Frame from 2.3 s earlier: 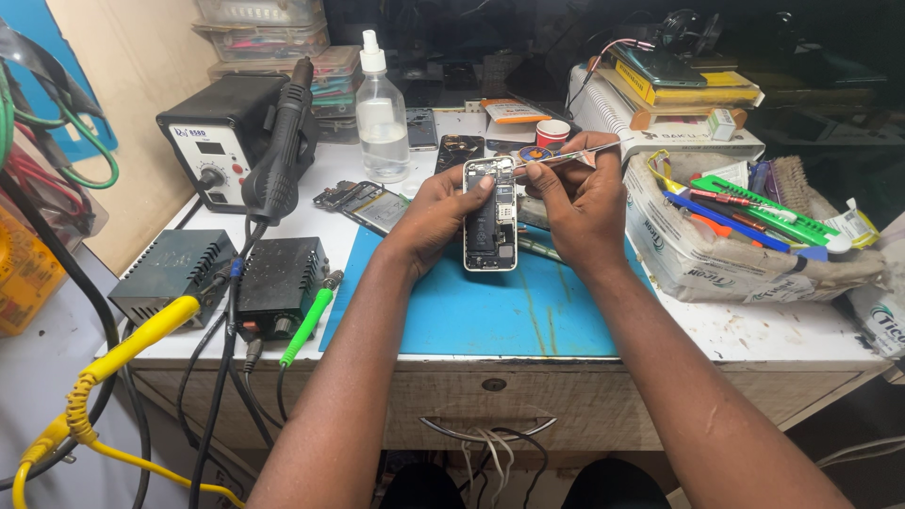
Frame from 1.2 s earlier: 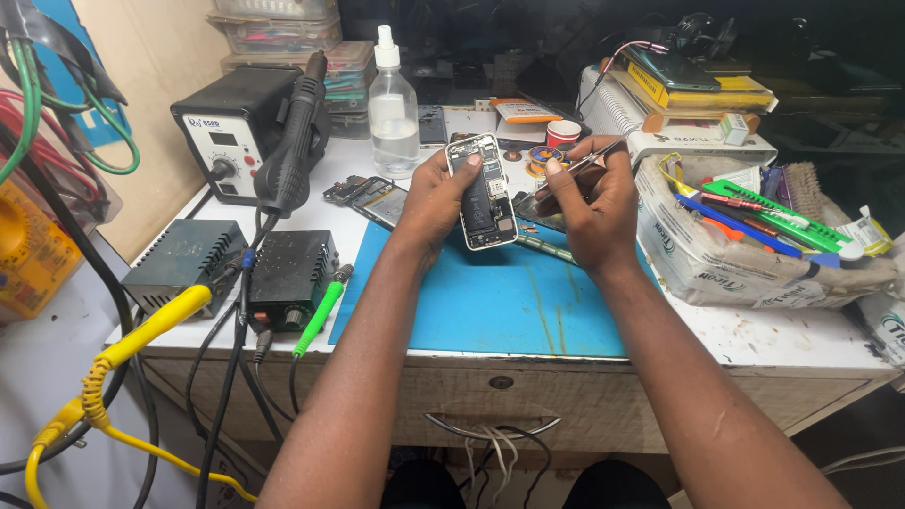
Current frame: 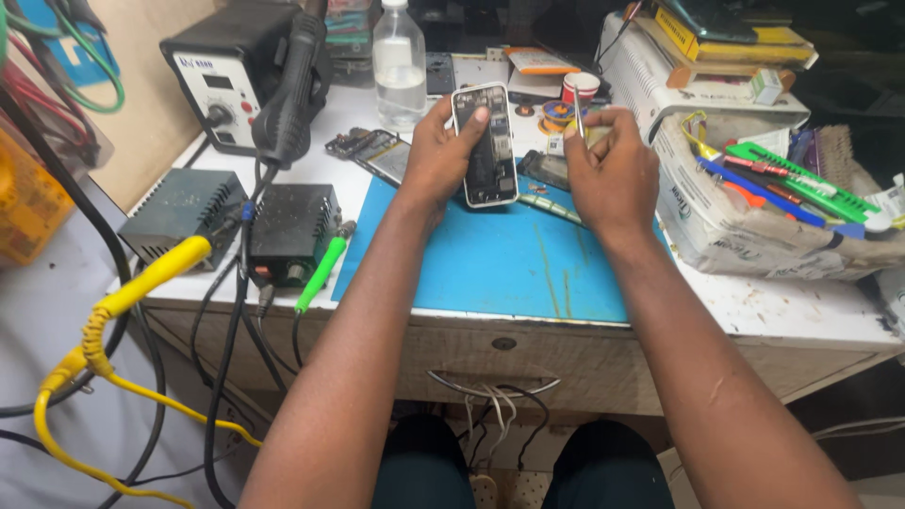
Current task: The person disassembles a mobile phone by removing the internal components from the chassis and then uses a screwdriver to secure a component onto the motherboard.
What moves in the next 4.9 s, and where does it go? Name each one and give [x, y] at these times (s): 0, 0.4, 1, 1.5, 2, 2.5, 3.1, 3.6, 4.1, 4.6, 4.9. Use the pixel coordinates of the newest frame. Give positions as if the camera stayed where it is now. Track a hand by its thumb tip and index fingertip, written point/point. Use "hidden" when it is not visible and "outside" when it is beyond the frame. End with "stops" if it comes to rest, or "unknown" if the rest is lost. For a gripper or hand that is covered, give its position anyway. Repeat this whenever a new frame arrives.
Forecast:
opened white phone chassis: [485, 147] [479, 140] [505, 185] [497, 206] [505, 206] [504, 202] [504, 187] [528, 141] [530, 144] [508, 146] [503, 150]
metal tweezers: [578, 116] [580, 142] hidden hidden hidden hidden hidden hidden hidden hidden hidden
left hand: [486, 109]/[486, 96] [486, 103]/[487, 77] [521, 136]/[518, 132] [500, 232]/[481, 183] [508, 238]/[497, 176] [503, 231]/[495, 174] [509, 205]/[483, 150] [460, 142]/[482, 166] [468, 151]/[481, 180] [449, 154]/[467, 174] [443, 155]/[465, 164]
right hand: [571, 133]/[590, 127] [572, 150]/[589, 134] [535, 147]/[529, 140] [558, 149]/[561, 147] [593, 121]/[591, 119] [534, 167]/[528, 163] [550, 154]/[538, 153] [596, 116]/[585, 111] [600, 114]/[601, 113] [577, 132]/[571, 120] [569, 138]/[565, 126]

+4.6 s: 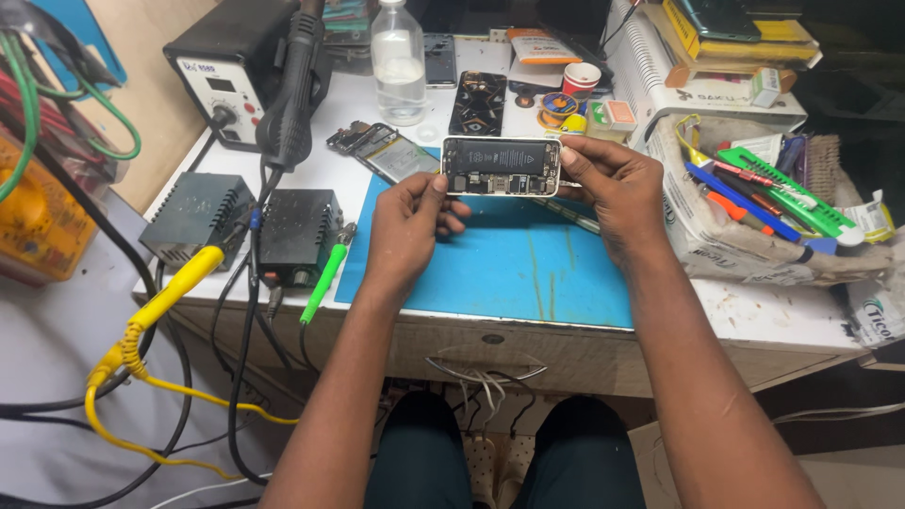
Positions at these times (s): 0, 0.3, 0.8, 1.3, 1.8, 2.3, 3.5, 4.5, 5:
left hand: [443, 177]/[461, 192] [437, 177]/[459, 181] [435, 174]/[460, 181] [435, 178]/[458, 182] [446, 176]/[445, 150] [485, 199]/[444, 176] [458, 194]/[450, 167] [463, 191]/[447, 160] [451, 192]/[448, 160]

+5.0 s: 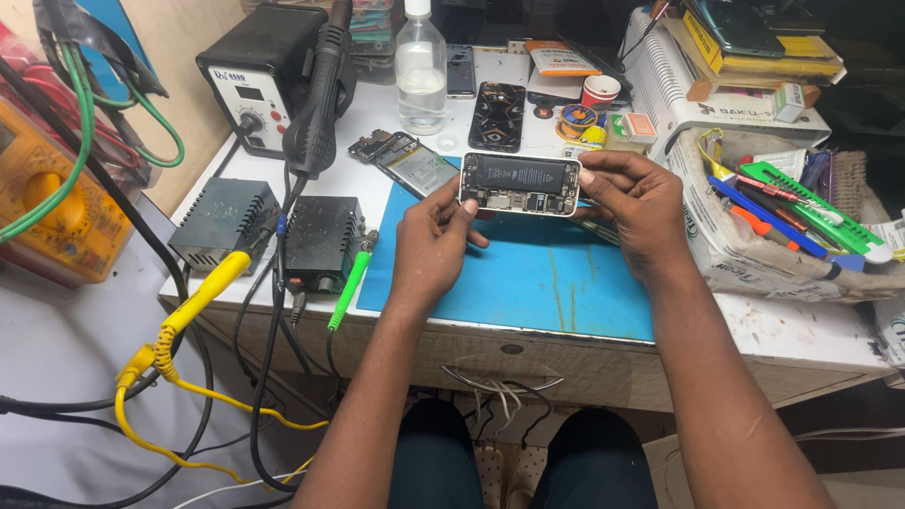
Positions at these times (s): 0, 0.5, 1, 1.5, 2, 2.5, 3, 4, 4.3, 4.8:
opened white phone chassis: [519, 185] [520, 189] [523, 190] [523, 190] [520, 189] [520, 189] [521, 190] [453, 177] stops
left hand: [473, 203]/[470, 172] [474, 198]/[480, 178] [471, 190]/[484, 194] [496, 201]/[477, 182] [503, 214]/[479, 181] [501, 217]/[476, 183] [501, 220]/[475, 183] [448, 189]/[441, 181] [448, 189]/[457, 174] [450, 190]/[451, 175]
right hand: [583, 177]/[583, 160] [584, 183]/[573, 169] [588, 183]/[575, 174] [589, 177]/[577, 162] [587, 179]/[577, 162] [586, 178]/[579, 162] [589, 179]/[580, 162] [726, 170]/[733, 171] [705, 180]/[716, 179] [533, 180]/[535, 161]

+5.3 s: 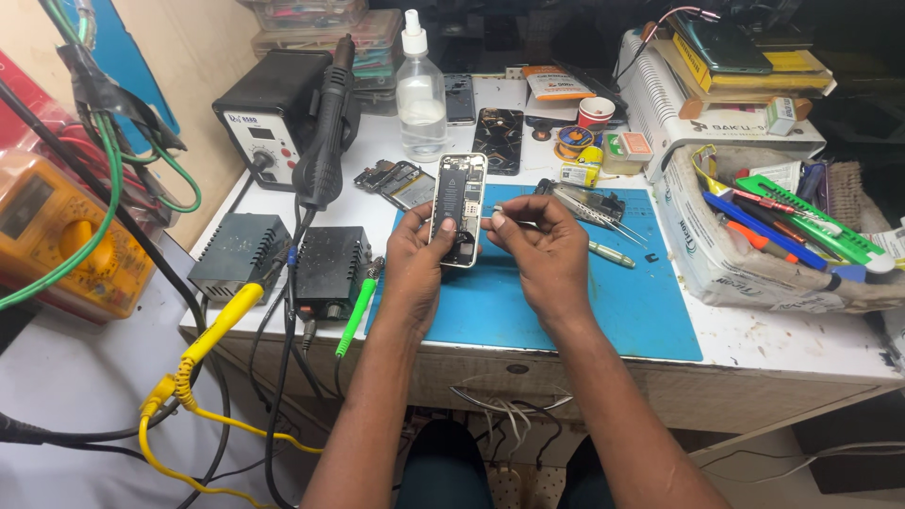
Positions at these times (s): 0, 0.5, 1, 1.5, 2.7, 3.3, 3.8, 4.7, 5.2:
opened white phone chassis: [458, 209] [466, 216] [459, 216] [463, 217] [476, 222] [476, 221] [456, 215] [438, 209] [444, 212]
metal tweezers: [600, 216] [600, 216] [600, 216] [600, 216] [600, 216] [600, 216] [600, 216] [600, 216] [558, 195]
small SIM card tray: hidden hidden hidden hidden [507, 224] [507, 220] [511, 220] [485, 242] hidden
left hand: [453, 219]/[449, 205] [463, 224]/[465, 199] [455, 224]/[455, 207] [460, 223]/[460, 204] [474, 236]/[462, 214] [472, 236]/[462, 212] [452, 227]/[441, 203] [429, 217]/[425, 200] [433, 219]/[431, 204]
right hand: [500, 220]/[505, 207] [504, 223]/[523, 216] [648, 184]/[664, 154] [704, 184]/[709, 161] [505, 231]/[498, 229] [510, 228]/[505, 231] [518, 224]/[512, 228] [490, 252]/[494, 245] [576, 209]/[561, 203]

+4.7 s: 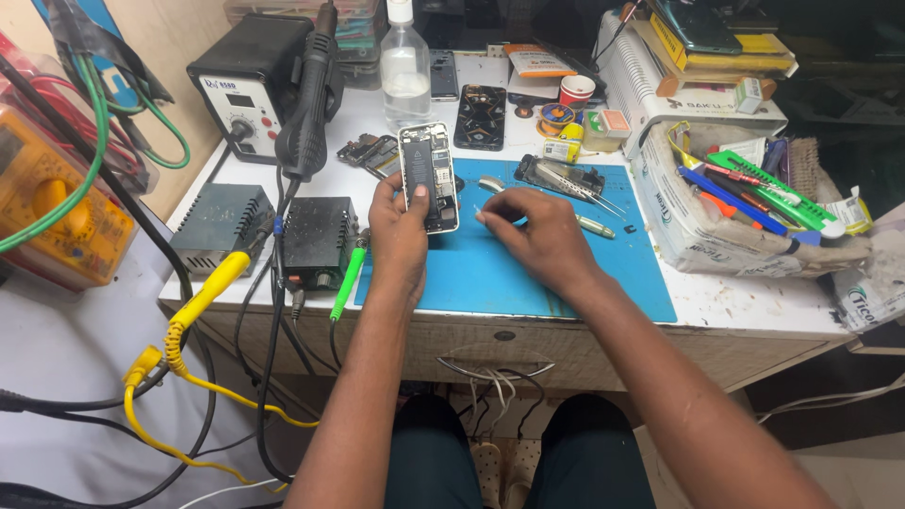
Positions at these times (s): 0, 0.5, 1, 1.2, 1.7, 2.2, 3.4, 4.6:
opened white phone chassis: [430, 178] [436, 182] [474, 186] [496, 206] [502, 214] [507, 215] [508, 215] [517, 230]
metal tweezers: [575, 188] [548, 165] [595, 192] [601, 195] hidden hidden hidden [601, 182]
red precision screwdriver: [735, 177] [735, 177] [735, 177] [735, 177] [735, 177] [735, 177] [735, 177] [701, 89]
left hand: [422, 186]/[416, 170] [425, 189]/[422, 174] [493, 224]/[456, 167] [493, 245]/[470, 180] [496, 250]/[486, 189] [500, 252]/[501, 185] [501, 248]/[500, 185] [513, 261]/[504, 205]
right hand: [483, 220]/[487, 214] [563, 180]/[549, 175] [579, 193]/[578, 185] [578, 192]/[575, 185] [572, 198]/[572, 190] [571, 199]/[571, 191] [563, 204]/[564, 196] [667, 129]/[742, 56]

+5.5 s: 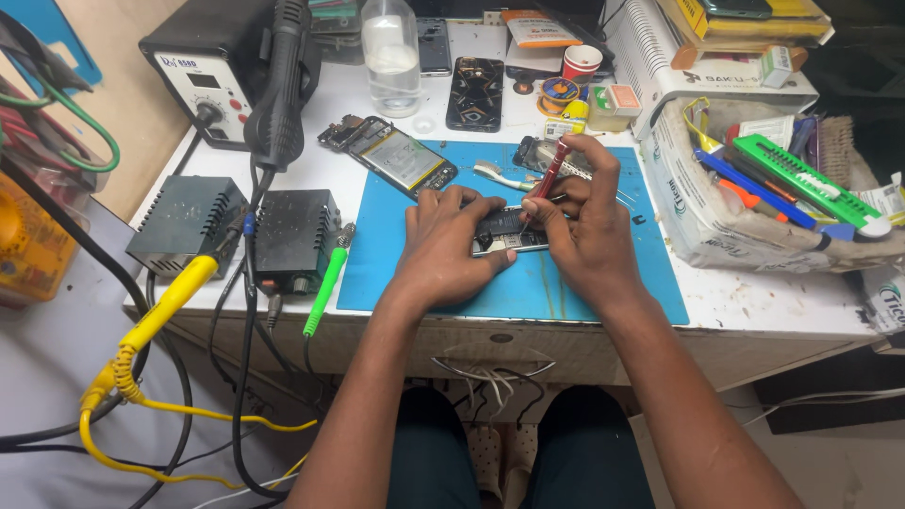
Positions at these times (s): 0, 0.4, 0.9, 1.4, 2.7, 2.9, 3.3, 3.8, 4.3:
red precision screwdriver: [549, 177] [540, 185] [528, 184] [535, 179] [548, 178] [545, 172] [567, 164] [585, 158] [551, 172]
left hand: [515, 261]/[499, 204] [514, 262]/[497, 208] [516, 262]/[500, 206] [515, 261]/[501, 204] [507, 258]/[505, 200] [508, 258]/[504, 199] [519, 253]/[509, 215] [490, 217]/[485, 210] [438, 218]/[432, 214]
right hand: [534, 201]/[571, 140] [530, 205]/[557, 147] [529, 197]/[541, 143] [544, 170]/[557, 142] [549, 177]/[564, 143] [539, 182]/[561, 140] [555, 174]/[598, 127] [569, 166]/[619, 119] [536, 185]/[568, 136]

